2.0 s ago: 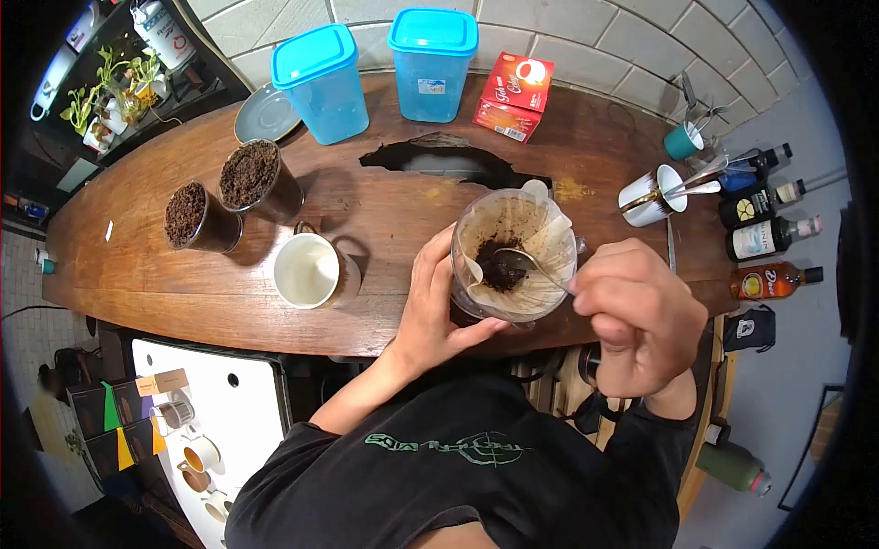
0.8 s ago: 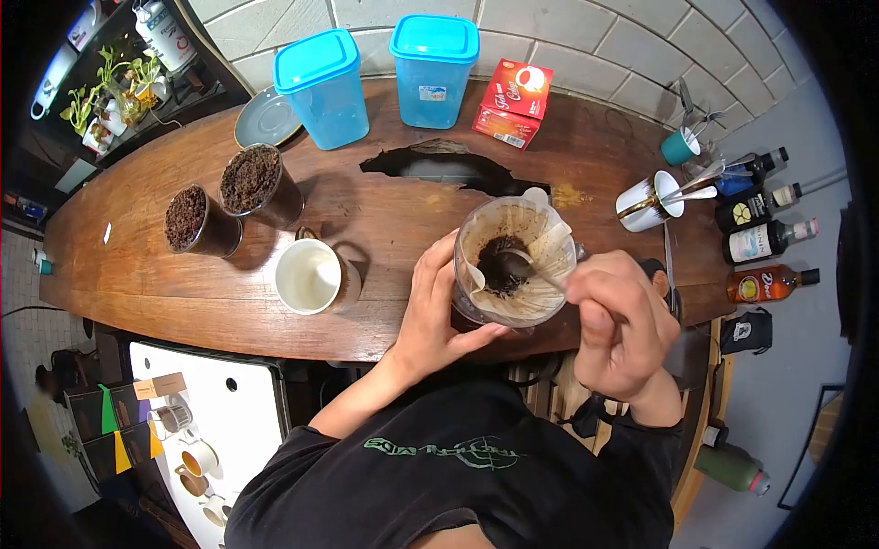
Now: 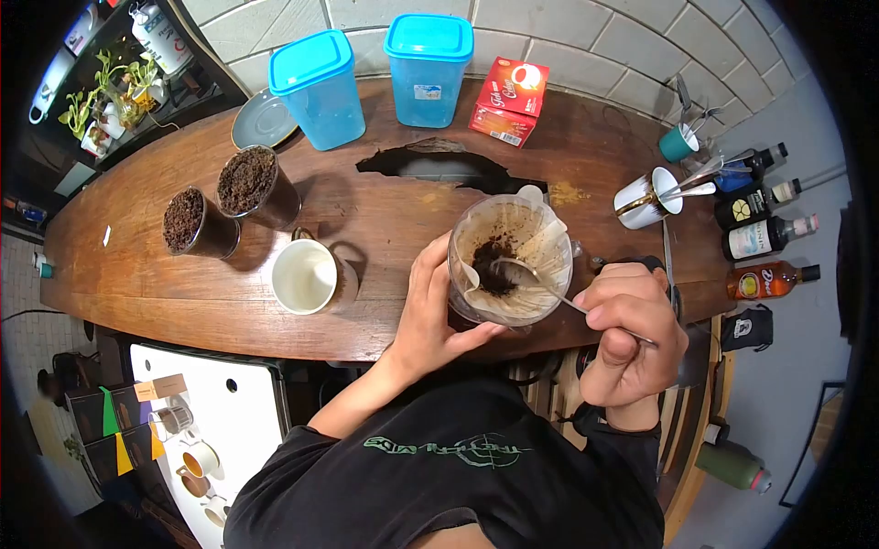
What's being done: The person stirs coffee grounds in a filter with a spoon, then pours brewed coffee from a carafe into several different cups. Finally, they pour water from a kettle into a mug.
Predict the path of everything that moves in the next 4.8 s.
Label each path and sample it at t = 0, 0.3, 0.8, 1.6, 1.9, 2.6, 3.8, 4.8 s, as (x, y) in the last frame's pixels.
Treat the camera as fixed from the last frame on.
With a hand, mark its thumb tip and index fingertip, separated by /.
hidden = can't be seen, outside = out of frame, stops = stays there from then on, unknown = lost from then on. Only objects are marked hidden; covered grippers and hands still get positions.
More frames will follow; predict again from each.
metal spoon: (560, 298) (562, 279) (548, 285) (569, 284) (562, 278) (564, 272) (560, 267) (568, 268)
right hand: (581, 328)/(590, 306) (583, 309)/(589, 295) (577, 294)/(572, 281) (629, 300)/(610, 286) (607, 279)/(596, 273) (599, 288)/(594, 276) (579, 288)/(583, 276) (611, 282)/(600, 277)

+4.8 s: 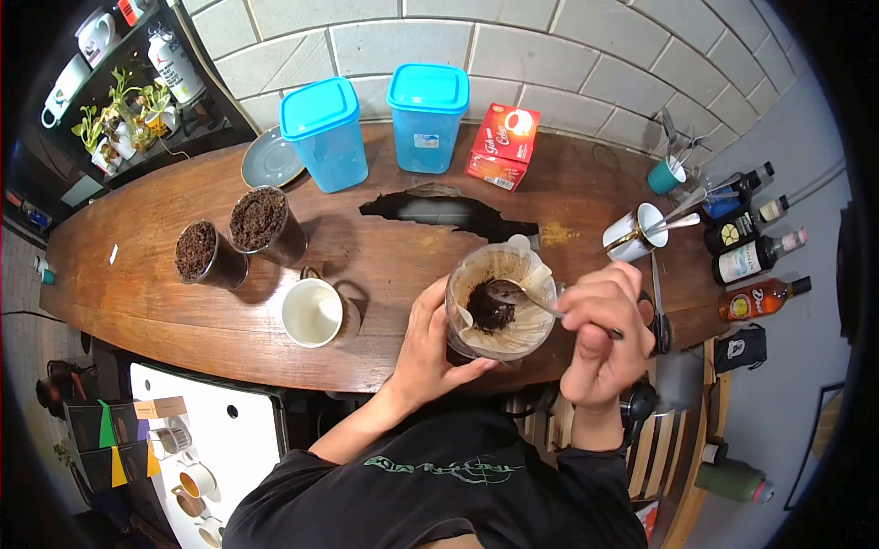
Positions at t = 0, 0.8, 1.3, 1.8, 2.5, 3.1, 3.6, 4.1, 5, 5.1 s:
metal spoon: (545, 307) (542, 336) (531, 321) (556, 318) (557, 318) (550, 318) (533, 326) (530, 336) (536, 324) (555, 329)
right hand: (582, 318)/(575, 314) (574, 363)/(571, 347) (549, 337)/(547, 326) (569, 341)/(572, 328) (575, 337)/(574, 327) (565, 333)/(567, 327) (543, 344)/(551, 336) (558, 354)/(560, 346) (558, 337)/(560, 332) (562, 339)/(564, 335)

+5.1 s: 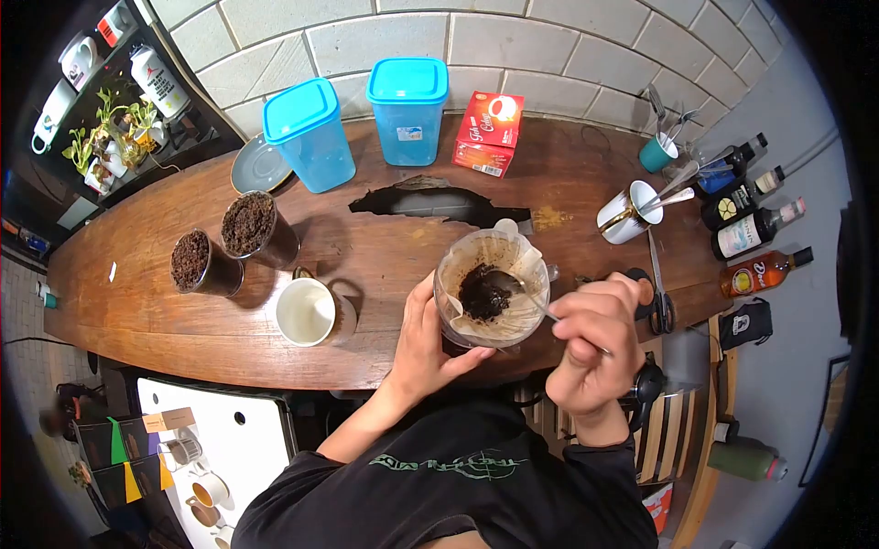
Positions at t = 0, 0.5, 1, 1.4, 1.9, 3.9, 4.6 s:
metal spoon: (545, 312) (524, 313) (533, 315) (531, 327) (528, 317) (553, 299) (552, 293)
right hand: (553, 321)/(555, 317) (536, 332)/(541, 322) (542, 335)/(552, 324) (544, 345)/(550, 336) (552, 327)/(553, 318) (568, 332)/(572, 319) (594, 280)/(579, 286)

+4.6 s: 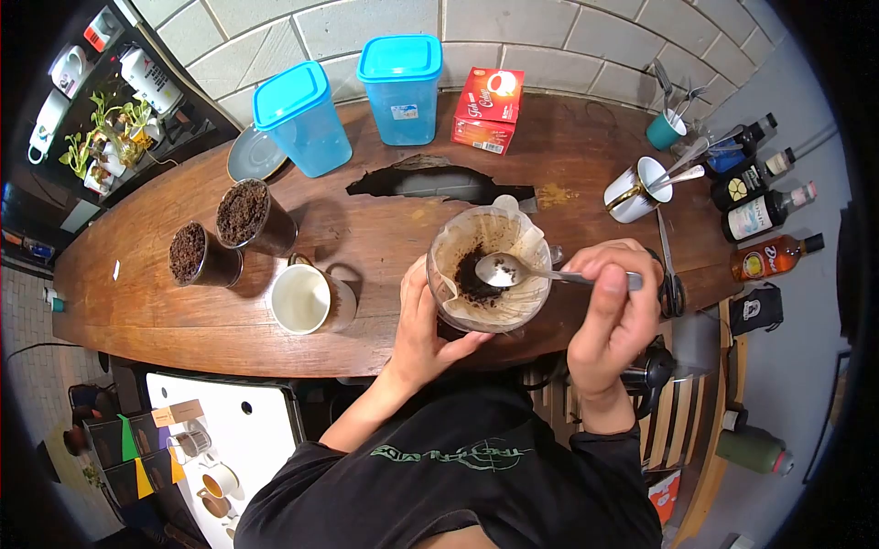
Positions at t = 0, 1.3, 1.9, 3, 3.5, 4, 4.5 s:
metal spoon: (555, 274) (529, 285) (527, 282) (543, 281) (516, 286) (511, 295) (511, 292)
right hand: (599, 261)/(584, 268) (540, 305)/(555, 281) (527, 282)/(550, 274) (555, 245)/(555, 244) (513, 266)/(522, 259) (544, 294)/(517, 286) (537, 308)/(521, 296)

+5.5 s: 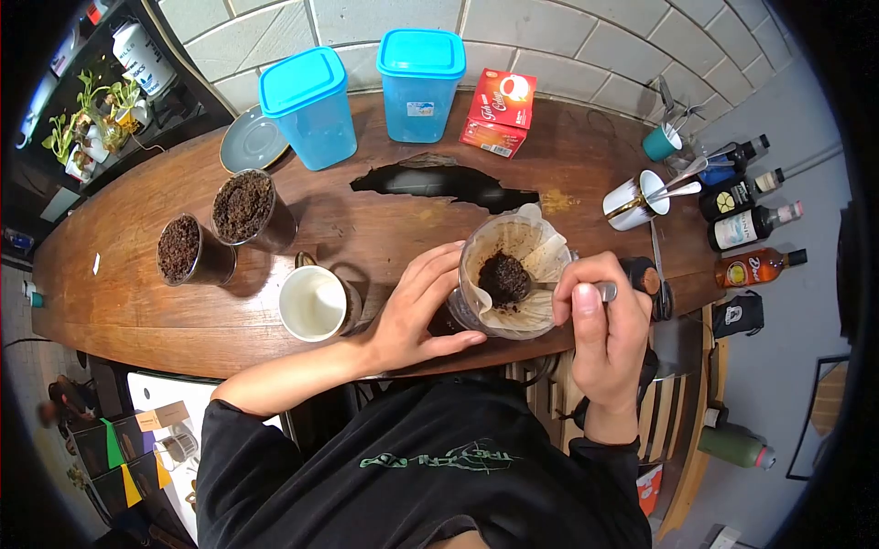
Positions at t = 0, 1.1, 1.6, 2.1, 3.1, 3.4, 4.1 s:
metal spoon: (549, 288) (551, 297) (559, 310) (560, 303) (559, 307) (549, 295) (551, 294)
right hand: (571, 287)/(563, 291) (566, 347)/(559, 321) (567, 364)/(564, 339) (557, 362)/(562, 330) (539, 361)/(549, 330) (534, 350)/(545, 321) (543, 331)/(552, 314)

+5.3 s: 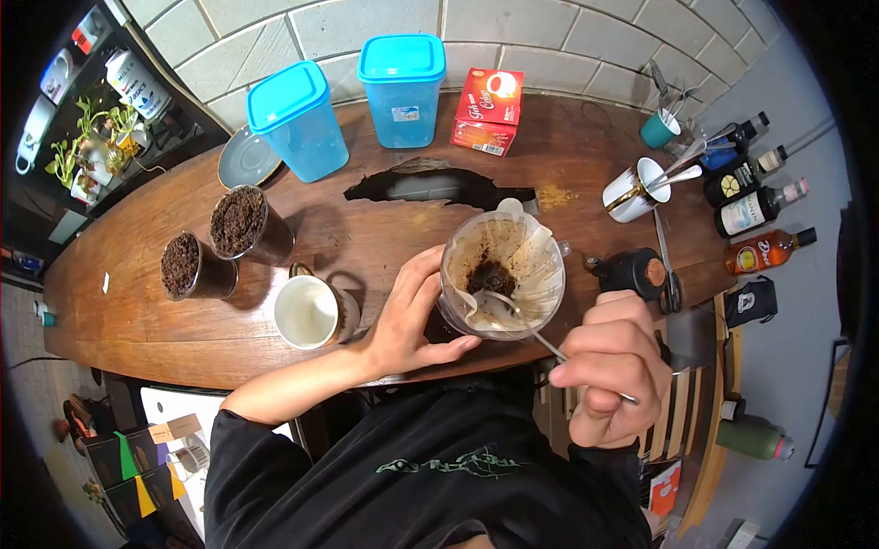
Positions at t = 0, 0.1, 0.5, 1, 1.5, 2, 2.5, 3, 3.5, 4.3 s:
metal spoon: (548, 344) (535, 328) (548, 300) (537, 301) (564, 289) (563, 314) (541, 317) (562, 318) (544, 301) (563, 308)
right hand: (567, 381)/(560, 352) (550, 361)/(545, 343) (538, 338)/(547, 320) (556, 326)/(552, 319) (586, 303)/(577, 303) (587, 337)/(576, 329) (554, 344)/(553, 327) (573, 340)/(567, 331) (564, 315)/(558, 315) (565, 332)/(565, 326)

